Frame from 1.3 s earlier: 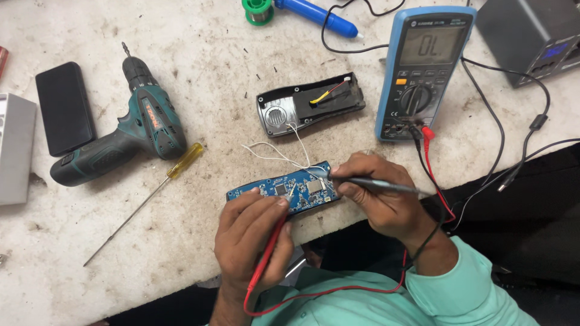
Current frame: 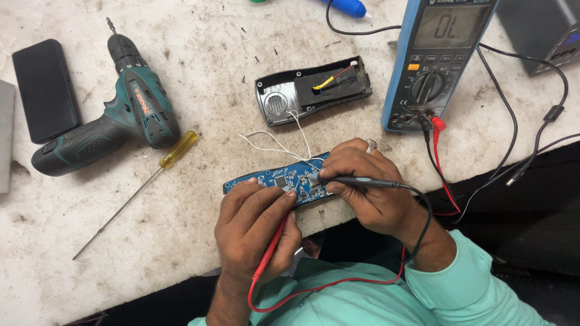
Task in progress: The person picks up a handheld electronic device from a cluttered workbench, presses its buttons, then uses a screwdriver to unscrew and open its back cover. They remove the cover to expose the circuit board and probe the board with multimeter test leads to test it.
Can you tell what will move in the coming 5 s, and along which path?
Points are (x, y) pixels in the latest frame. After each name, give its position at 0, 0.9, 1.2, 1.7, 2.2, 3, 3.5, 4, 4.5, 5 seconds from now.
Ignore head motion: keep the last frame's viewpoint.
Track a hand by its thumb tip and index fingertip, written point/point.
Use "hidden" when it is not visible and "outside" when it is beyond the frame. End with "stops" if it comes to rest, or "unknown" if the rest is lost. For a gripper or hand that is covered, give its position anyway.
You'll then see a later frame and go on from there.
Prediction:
red multimeter test probe: (271, 246) (268, 249) (268, 249) (266, 250) (265, 250) (259, 254) stops
black multimeter test probe: (361, 181) (362, 183) (363, 190) (371, 197) (364, 198) (370, 193) (366, 195) (365, 191) stops
left hand: (291, 217)/(291, 197) (289, 220)/(290, 198) (289, 220)/(290, 199) (289, 221)/(289, 201) (287, 225)/(289, 203) (286, 227)/(288, 206) (288, 229)/(288, 209) stops
right hand: (325, 189)/(327, 174) (328, 191)/(327, 179) (324, 196)/(325, 181) (332, 202)/(334, 186) (325, 205)/(328, 190) (331, 201)/(331, 189) stops

